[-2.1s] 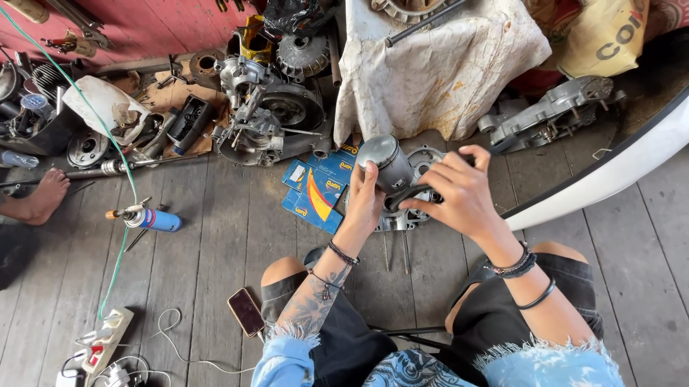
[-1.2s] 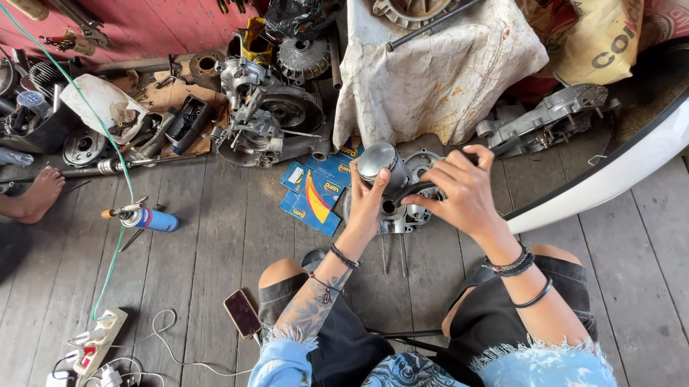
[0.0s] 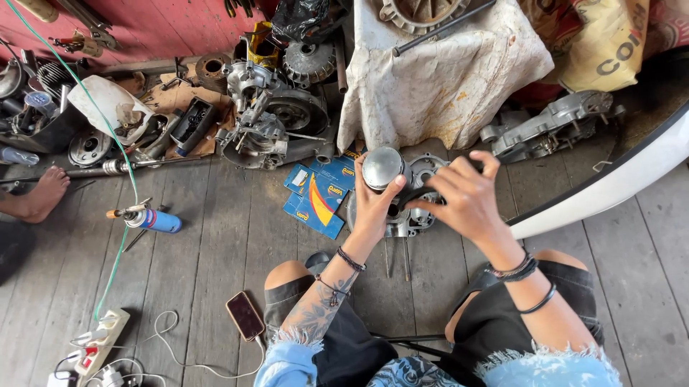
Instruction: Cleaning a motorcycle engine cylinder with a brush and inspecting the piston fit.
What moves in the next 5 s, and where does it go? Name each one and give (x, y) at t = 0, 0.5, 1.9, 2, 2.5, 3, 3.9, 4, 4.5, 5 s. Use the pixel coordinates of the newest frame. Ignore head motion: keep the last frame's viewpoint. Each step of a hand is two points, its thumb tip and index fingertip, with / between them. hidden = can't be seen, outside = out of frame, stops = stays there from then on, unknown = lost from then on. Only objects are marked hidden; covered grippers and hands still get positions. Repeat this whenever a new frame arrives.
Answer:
silver metal piston: (385, 173) (387, 174) (398, 172) (399, 173) (393, 175) (396, 181) (391, 179) stops
black brush tool with blue handle: (426, 191) (430, 187) (439, 179) (435, 187) (446, 177) (447, 183) (447, 184) (436, 200) (440, 198) (439, 195)
left hand: (404, 178)/(375, 154) (405, 181)/(377, 156) (393, 165)/(381, 154) (393, 169)/(386, 155) (403, 183)/(389, 162) (388, 171)/(383, 164) (402, 190)/(388, 155) stops
right hand: (402, 202)/(428, 188) (405, 199)/(432, 184) (419, 191)/(446, 175) (412, 196)/(437, 183) (419, 187)/(447, 175) (424, 200)/(445, 185) (425, 202)/(443, 186) (409, 220)/(431, 202) (414, 219)/(433, 201) (414, 213)/(433, 197)

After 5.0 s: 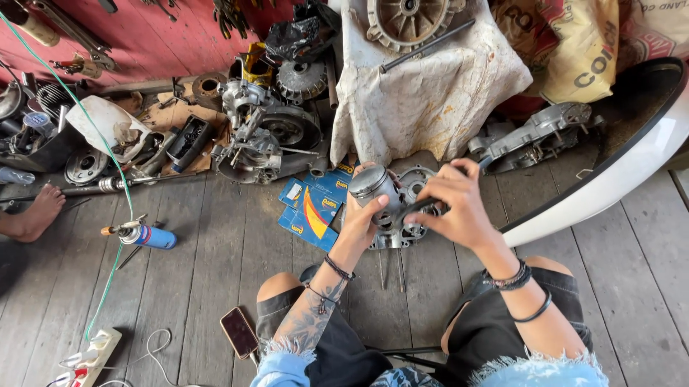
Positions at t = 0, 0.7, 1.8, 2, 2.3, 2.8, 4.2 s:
left hand: (386, 198)/(376, 169) (357, 193)/(376, 167) (380, 196)/(380, 170) (386, 195)/(382, 169) (382, 187)/(381, 164) stops
right hand: (402, 221)/(419, 206) (411, 209)/(431, 194) (411, 213)/(431, 195) (402, 223)/(422, 204) (403, 214)/(426, 198) (392, 226)/(415, 207) (393, 215)/(419, 202)

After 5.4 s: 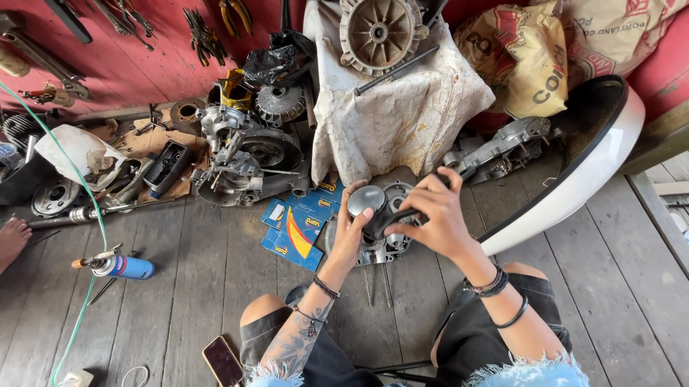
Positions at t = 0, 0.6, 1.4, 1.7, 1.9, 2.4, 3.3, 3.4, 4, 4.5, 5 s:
black brush tool with blue handle: (406, 213) (417, 214) (422, 203) (419, 203) (408, 219) (415, 205) (410, 201) (404, 214) (408, 213) (402, 218) (400, 214)
left hand: (370, 205)/(365, 182) (361, 216)/(374, 186) (366, 218)/(378, 186) (363, 216)/(371, 183) (362, 213)/(367, 179) (363, 209)/(370, 180) (368, 214)/(365, 182) (362, 214)/(362, 181) (362, 208)/(365, 182) (362, 203)/(355, 184) (373, 206)/(357, 186)
right hand: (380, 230)/(401, 214) (393, 237)/(410, 217) (400, 223)/(419, 204) (396, 219)/(418, 203) (385, 238)/(406, 219) (392, 223)/(412, 205) (391, 216)/(413, 204) (384, 233)/(405, 217) (386, 234)/(408, 216) (382, 235)/(402, 218) (380, 231)/(401, 216)

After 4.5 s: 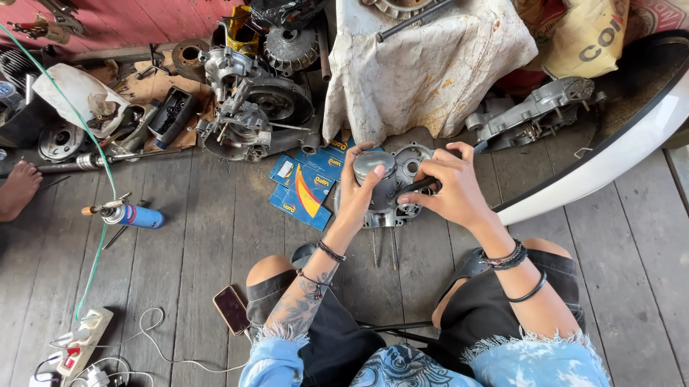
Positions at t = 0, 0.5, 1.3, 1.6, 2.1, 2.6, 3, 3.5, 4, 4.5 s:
black brush tool with blue handle: (421, 184) (420, 180) (415, 180) (406, 195) (427, 177) (415, 189) (416, 189) (416, 189) (423, 180) (423, 177)
left hand: (379, 166)/(372, 144) (391, 170)/(375, 146) (396, 166)/(375, 147) (390, 164)/(372, 147) (399, 165)/(387, 147) (392, 161)/(381, 147) (387, 159)/(380, 146) (380, 156)/(375, 147) (371, 152)/(374, 145) (367, 164)/(371, 144)
right hand: (398, 202)/(421, 184) (396, 197)/(420, 182) (393, 195)/(418, 181) (386, 213)/(407, 195) (407, 193)/(426, 179) (396, 208)/(416, 190) (396, 206)/(418, 190) (396, 205)/(417, 191) (403, 196)/(422, 182) (404, 188)/(419, 181)

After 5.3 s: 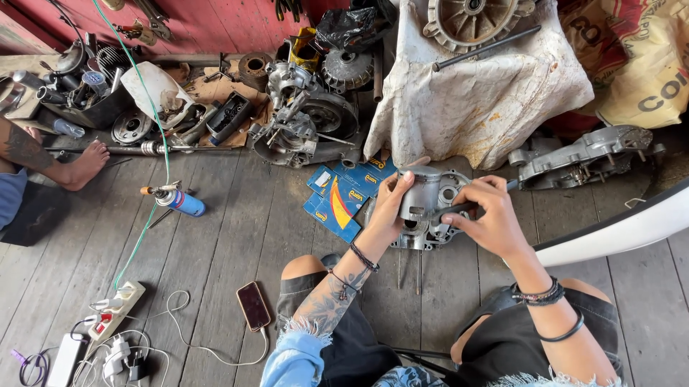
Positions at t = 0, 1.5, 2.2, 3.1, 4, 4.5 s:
silver metal piston: (420, 195) (424, 194) (423, 193) (427, 185) (423, 186) (420, 180)
black brush tool with blue handle: (461, 207) (466, 194) (466, 194) (464, 195) (477, 180) (470, 179)
left hand: (416, 171)/(430, 165) (417, 165)/(410, 169) (414, 182)/(419, 170) (427, 188)/(415, 169) (424, 188)/(415, 170) (411, 182)/(410, 165)
right hand: (438, 220)/(454, 210) (438, 205)/(461, 194) (442, 204)/(463, 196) (438, 213)/(462, 192) (455, 190)/(480, 181) (445, 192)/(469, 182)

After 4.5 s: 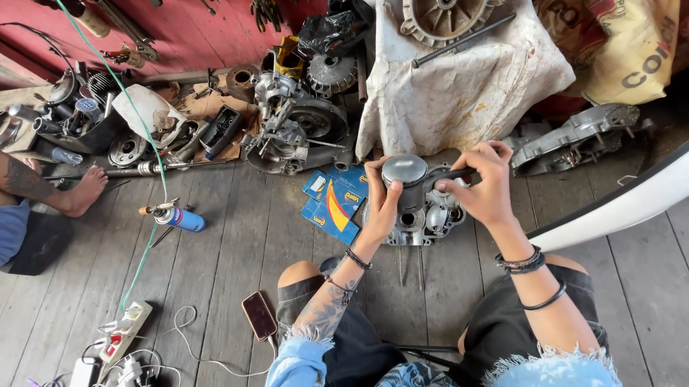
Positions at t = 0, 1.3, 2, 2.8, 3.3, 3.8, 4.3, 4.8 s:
silver metal piston: (406, 180) (409, 180) (412, 182) (412, 191) (400, 188) (408, 195) stops
black brush tool with blue handle: (455, 174) (462, 173) (451, 185) (483, 161) (437, 176) (453, 182) (448, 189) (448, 190)
left hand: (397, 182)/(395, 165) (396, 183)/(399, 155) (401, 181)/(403, 152) (380, 174)/(408, 149) (384, 174)/(398, 159) (391, 174)/(418, 157) (384, 175)/(414, 160) (397, 179)/(415, 161)
right hand: (432, 189)/(456, 177) (438, 186)/(465, 176) (431, 200)/(454, 183) (459, 162)/(469, 163) (436, 177)/(434, 177) (442, 191)/(440, 178) (435, 200)/(440, 194) (436, 201)/(443, 192)

